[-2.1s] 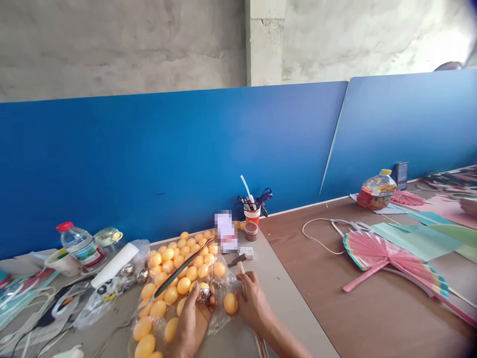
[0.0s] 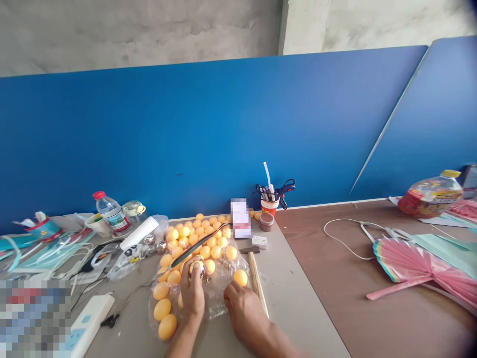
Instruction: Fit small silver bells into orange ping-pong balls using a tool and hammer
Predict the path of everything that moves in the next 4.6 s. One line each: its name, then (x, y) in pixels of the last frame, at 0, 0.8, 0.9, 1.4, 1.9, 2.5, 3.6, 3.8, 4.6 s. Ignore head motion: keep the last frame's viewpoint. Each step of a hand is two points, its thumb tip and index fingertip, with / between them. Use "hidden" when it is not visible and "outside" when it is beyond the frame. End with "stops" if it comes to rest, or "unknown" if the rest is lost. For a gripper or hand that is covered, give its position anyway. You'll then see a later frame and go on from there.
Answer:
orange ping-pong ball with silver bells: (197, 267) (203, 266) (204, 267) (220, 276) (199, 266) (207, 268) (200, 265) (201, 265) (213, 271)
left hand: (196, 262)/(201, 262) (210, 261)/(207, 261) (212, 262)/(209, 262) (220, 266)/(222, 270) (198, 257)/(203, 259) (213, 262)/(214, 261) (205, 257)/(206, 261) (207, 258)/(206, 261) (213, 260)/(215, 271)
right hand: (232, 299)/(227, 303) (232, 302)/(227, 307) (232, 302)/(226, 306) (230, 301)/(223, 303) (223, 315)/(216, 293) (218, 326)/(209, 297) (226, 313)/(215, 292) (224, 317)/(215, 287) (231, 297)/(221, 299)

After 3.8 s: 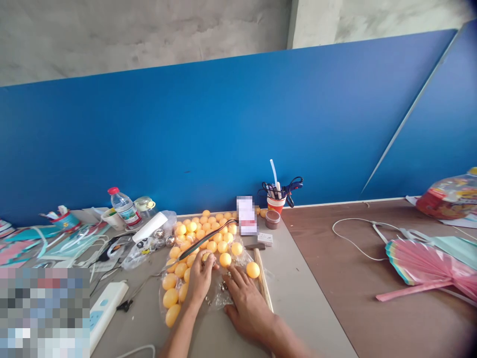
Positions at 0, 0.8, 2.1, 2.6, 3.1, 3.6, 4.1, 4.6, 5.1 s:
orange ping-pong ball with silver bells: (207, 259) (219, 264) (218, 268) (218, 268) (220, 264) (225, 260) (230, 264) (234, 265) (236, 265)
left hand: (213, 252)/(213, 255) (219, 254)/(221, 265) (219, 257)/(223, 261) (217, 256)/(222, 260) (223, 265)/(223, 251) (231, 267)/(228, 252) (233, 268)/(232, 254) (235, 268)/(235, 257) (237, 267)/(238, 257)
right hand: (229, 308)/(220, 280) (237, 290)/(226, 292) (243, 282)/(229, 278) (243, 283)/(236, 284) (239, 284)/(236, 281) (244, 268)/(243, 268) (243, 268)/(247, 271) (239, 272)/(245, 276) (238, 272)/(243, 276)

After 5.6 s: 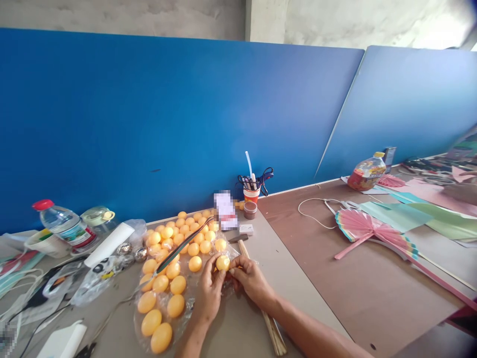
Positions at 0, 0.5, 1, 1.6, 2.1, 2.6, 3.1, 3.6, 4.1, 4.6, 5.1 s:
orange ping-pong ball with silver bells: (222, 263) (224, 264) (207, 257) (210, 259) (212, 260) (212, 260) (215, 260) (216, 260) (217, 261) (220, 262) (223, 264)
left hand: (225, 265)/(222, 255) (226, 267)/(223, 256) (207, 258)/(204, 252) (213, 258)/(209, 255) (215, 259)/(210, 254) (214, 260)/(212, 254) (217, 261)/(214, 255) (218, 262)/(216, 255) (219, 262)/(216, 256) (222, 264)/(220, 256) (224, 266)/(224, 258)
right hand: (227, 269)/(231, 272) (228, 270)/(234, 271) (228, 290)/(220, 289) (228, 286)/(220, 286) (229, 286)/(225, 291) (228, 281)/(228, 283) (227, 270)/(233, 275) (230, 262)/(236, 273) (229, 267)/(230, 266) (229, 269)/(234, 272) (229, 266)/(234, 270)

